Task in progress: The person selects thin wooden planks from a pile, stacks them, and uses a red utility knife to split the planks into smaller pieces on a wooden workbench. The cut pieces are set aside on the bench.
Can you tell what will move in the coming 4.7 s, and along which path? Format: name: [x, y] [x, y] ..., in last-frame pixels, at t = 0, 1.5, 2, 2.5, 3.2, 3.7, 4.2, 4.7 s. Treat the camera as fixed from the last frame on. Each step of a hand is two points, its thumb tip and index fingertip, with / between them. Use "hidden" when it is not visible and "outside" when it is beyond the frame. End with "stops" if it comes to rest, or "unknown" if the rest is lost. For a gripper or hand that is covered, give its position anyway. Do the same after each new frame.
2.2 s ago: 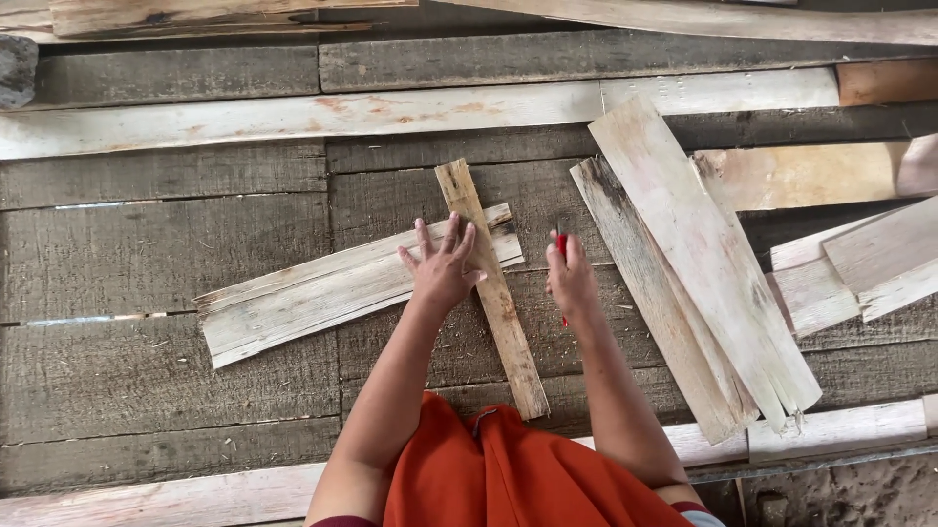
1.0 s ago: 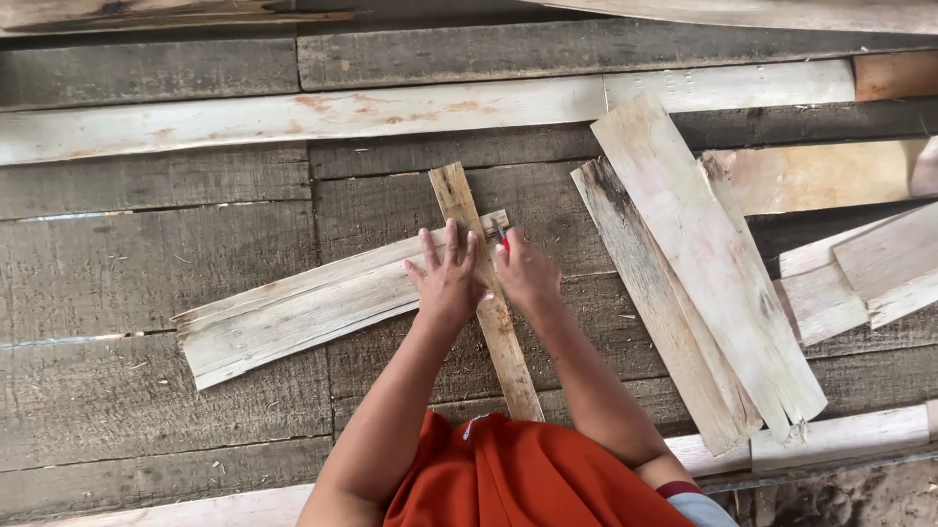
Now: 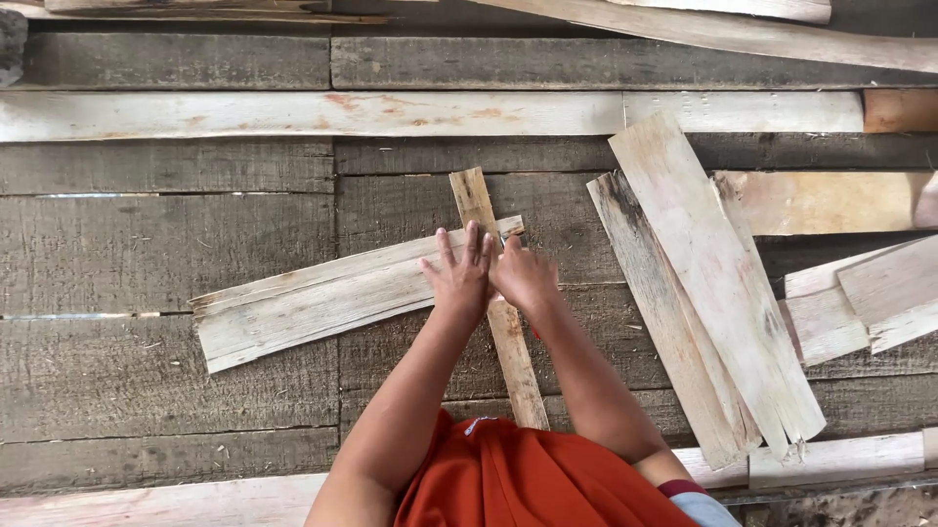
red utility knife: [519, 285] hidden hidden [521, 315] [524, 305] [527, 297] [530, 313] hidden
right hand: [498, 261]/[506, 258] [512, 313]/[519, 311] [511, 315]/[520, 313] [513, 316]/[522, 318] [498, 253]/[507, 252] [494, 246]/[505, 247] [497, 260]/[507, 261] [503, 278]/[510, 277]

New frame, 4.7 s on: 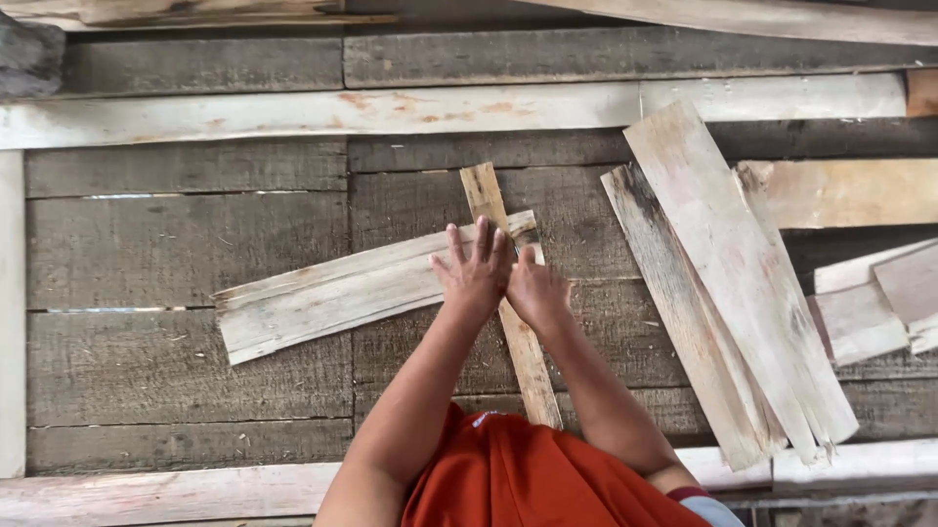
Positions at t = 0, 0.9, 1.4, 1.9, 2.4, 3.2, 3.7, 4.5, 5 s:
right hand: [511, 271]/[519, 270] [520, 285]/[529, 281] [525, 302]/[535, 293] [522, 302]/[532, 303] stops

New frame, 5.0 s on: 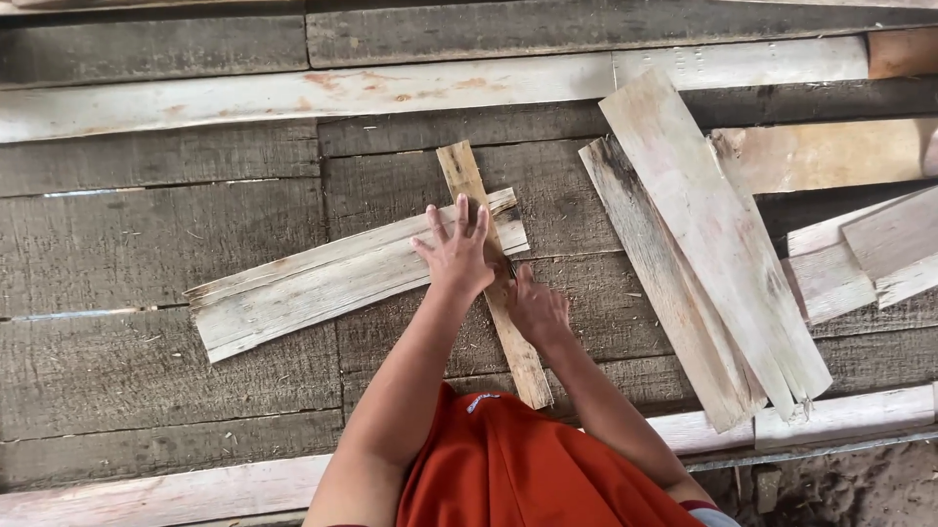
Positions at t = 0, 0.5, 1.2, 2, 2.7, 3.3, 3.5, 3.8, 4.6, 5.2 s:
red utility knife: [537, 330] [534, 326] hidden hidden hidden hidden [585, 325] [585, 325] [585, 325] hidden
small pale square wood offcut: hidden hidden hidden hidden hidden [510, 232] [508, 232] [510, 230] [533, 210] [548, 225]
right hand: [507, 284]/[517, 285] [505, 282]/[515, 286] [485, 223]/[492, 223] [497, 250]/[501, 250] [514, 282]/[516, 276] [533, 285]/[542, 281] [516, 243]/[524, 223] [503, 232]/[517, 226] [525, 222]/[539, 204] [523, 267]/[523, 252]

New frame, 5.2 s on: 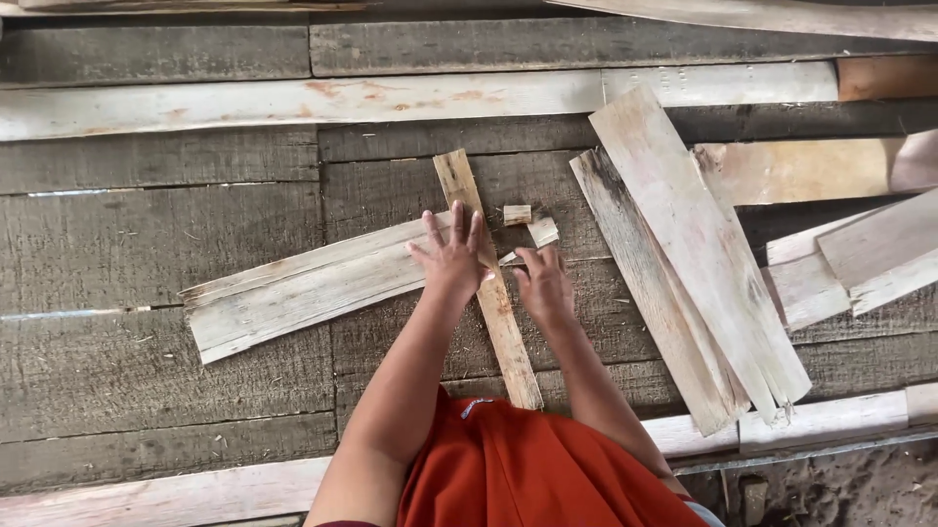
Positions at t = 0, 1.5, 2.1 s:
right hand: [518, 273]/[518, 258] [486, 233]/[492, 232] [498, 274]/[502, 268]

